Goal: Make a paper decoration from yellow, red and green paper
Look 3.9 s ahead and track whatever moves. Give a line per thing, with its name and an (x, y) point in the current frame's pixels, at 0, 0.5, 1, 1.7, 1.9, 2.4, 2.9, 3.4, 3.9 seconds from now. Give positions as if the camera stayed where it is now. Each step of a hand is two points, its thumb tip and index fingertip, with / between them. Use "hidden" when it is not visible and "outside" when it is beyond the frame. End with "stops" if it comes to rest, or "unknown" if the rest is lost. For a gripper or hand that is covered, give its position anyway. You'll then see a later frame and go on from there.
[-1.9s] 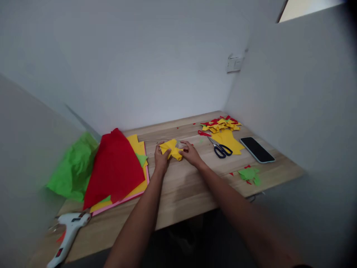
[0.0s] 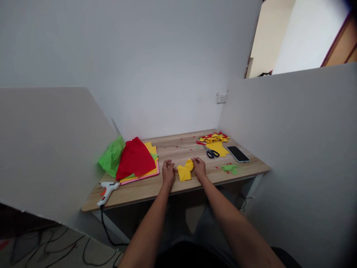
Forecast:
yellow shirt-shaped paper cutout: (185, 170) (184, 171) (179, 172) (178, 172) (178, 172) (179, 174) (181, 173) (183, 169) (183, 169)
left hand: (173, 162)/(171, 161) (172, 167)/(173, 164) (169, 172)/(169, 167) (167, 173)/(167, 169) (172, 177)/(170, 171) (170, 177)/(170, 171) (174, 172)/(174, 170) (174, 171)/(175, 168) (177, 168)/(177, 167)
right hand: (192, 158)/(191, 161) (196, 162)/(193, 160) (189, 172)/(188, 170) (189, 170)/(189, 168) (185, 174)/(186, 172) (187, 171)/(186, 176) (184, 176)/(186, 177) (193, 175)/(187, 167) (190, 170)/(184, 162)

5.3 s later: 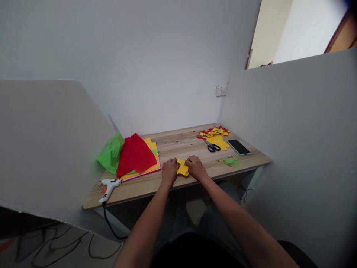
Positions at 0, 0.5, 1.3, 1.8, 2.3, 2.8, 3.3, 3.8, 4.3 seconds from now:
left hand: (177, 163)/(177, 164) (171, 162)/(172, 165) (172, 163)/(173, 166) (175, 165)/(176, 164) (173, 164)/(173, 164) (171, 165)/(172, 165) (166, 169)/(167, 164) (170, 169)/(171, 167) (170, 169)/(172, 169)
right hand: (188, 165)/(186, 166) (188, 165)/(186, 166) (189, 165)/(186, 166) (189, 165)/(185, 161) (192, 163)/(191, 161) (195, 160)/(195, 163) (195, 159)/(194, 163) (193, 161)/(192, 165) (193, 163)/(191, 164)

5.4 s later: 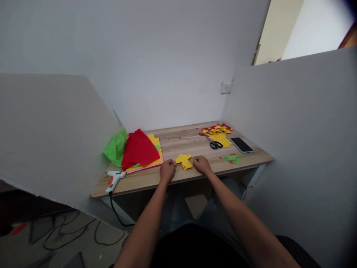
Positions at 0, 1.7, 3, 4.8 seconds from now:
yellow shirt-shaped paper cutout: (184, 161) (184, 158) (180, 157) (204, 152)
large red paper sheet: (140, 150) (139, 145) (148, 151) (157, 157)
left hand: (172, 166)/(176, 166) (140, 156)/(141, 156) (165, 164)/(165, 157) (176, 173)/(179, 168)
right hand: (195, 161)/(193, 166) (197, 158)/(194, 161) (181, 165)/(179, 161) (217, 144)/(217, 143)

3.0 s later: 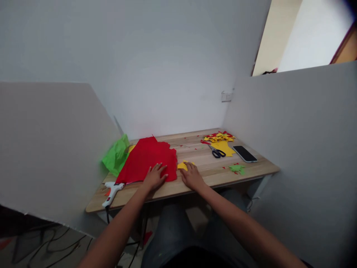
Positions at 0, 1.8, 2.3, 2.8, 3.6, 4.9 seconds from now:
yellow shirt-shaped paper cutout: (183, 167) (207, 163) stops
large red paper sheet: (149, 160) (158, 167) (158, 167) (158, 167) (158, 167) (156, 170)
dark-handled scissors: (216, 153) (214, 151) (220, 156) (216, 173) (200, 216) (197, 206)
left hand: (166, 174)/(166, 166) (179, 184)/(181, 178) (185, 195)/(186, 187) (186, 199)/(188, 186) stops
right hand: (183, 175)/(181, 171) (220, 152)/(220, 151) (218, 157)/(220, 154) (210, 173)/(211, 168) (195, 209)/(195, 213) (191, 201)/(193, 203)

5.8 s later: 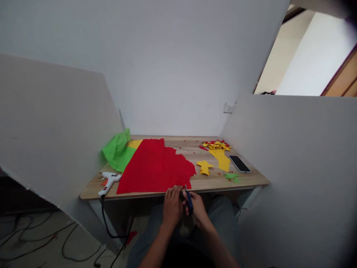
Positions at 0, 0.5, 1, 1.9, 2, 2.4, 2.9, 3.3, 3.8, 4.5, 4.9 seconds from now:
dark-handled scissors: (189, 199) (187, 198) (185, 192) (185, 191) (187, 192) (183, 183) (190, 184) (204, 186) (194, 179) (192, 174) (190, 172)
left hand: (178, 200)/(182, 189) (177, 194)/(180, 188) (177, 195)/(180, 191) (176, 194)/(179, 192) (176, 194)/(179, 192) (173, 194)/(177, 189) (172, 191)/(175, 189) (156, 182)/(156, 183) (181, 189)/(182, 182) (187, 196)/(188, 187) (186, 196)/(188, 187)
right hand: (184, 191)/(184, 197) (185, 188)/(182, 197) (181, 183)/(179, 191) (186, 180)/(182, 191) (186, 181)/(182, 192) (183, 175)/(181, 183) (187, 177)/(186, 183) (201, 180)/(199, 185) (195, 185)/(196, 180) (196, 173)/(196, 171) (192, 170)/(192, 171)

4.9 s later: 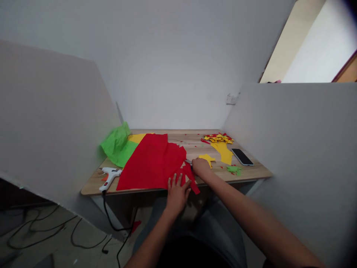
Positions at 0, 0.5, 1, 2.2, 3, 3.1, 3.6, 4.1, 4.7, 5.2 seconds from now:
large red paper sheet: (153, 162) (154, 162) (157, 162) (157, 162) (157, 162) (161, 163) (152, 158) (146, 158) (138, 159) (138, 159)
dark-handled scissors: (192, 165) (201, 154) (202, 168) (198, 159) (204, 168) (207, 169) (205, 167) (200, 164) (197, 174) (197, 167)
small red paper piece: (190, 176) (190, 172) (191, 160) (196, 150) (204, 164) (205, 163) (202, 157) (200, 156) (197, 166) (187, 160)
left hand: (188, 189)/(190, 181) (188, 184)/(189, 182) (180, 165)/(179, 168) unknown
right hand: (194, 164)/(193, 165) (203, 155)/(203, 150) (196, 167)/(198, 167) (194, 155)/(193, 160) (199, 166)/(201, 163) (201, 165)/(203, 162) (200, 163)/(202, 161) (194, 162)/(196, 159) (189, 174)/(192, 169) (193, 168)/(196, 162)

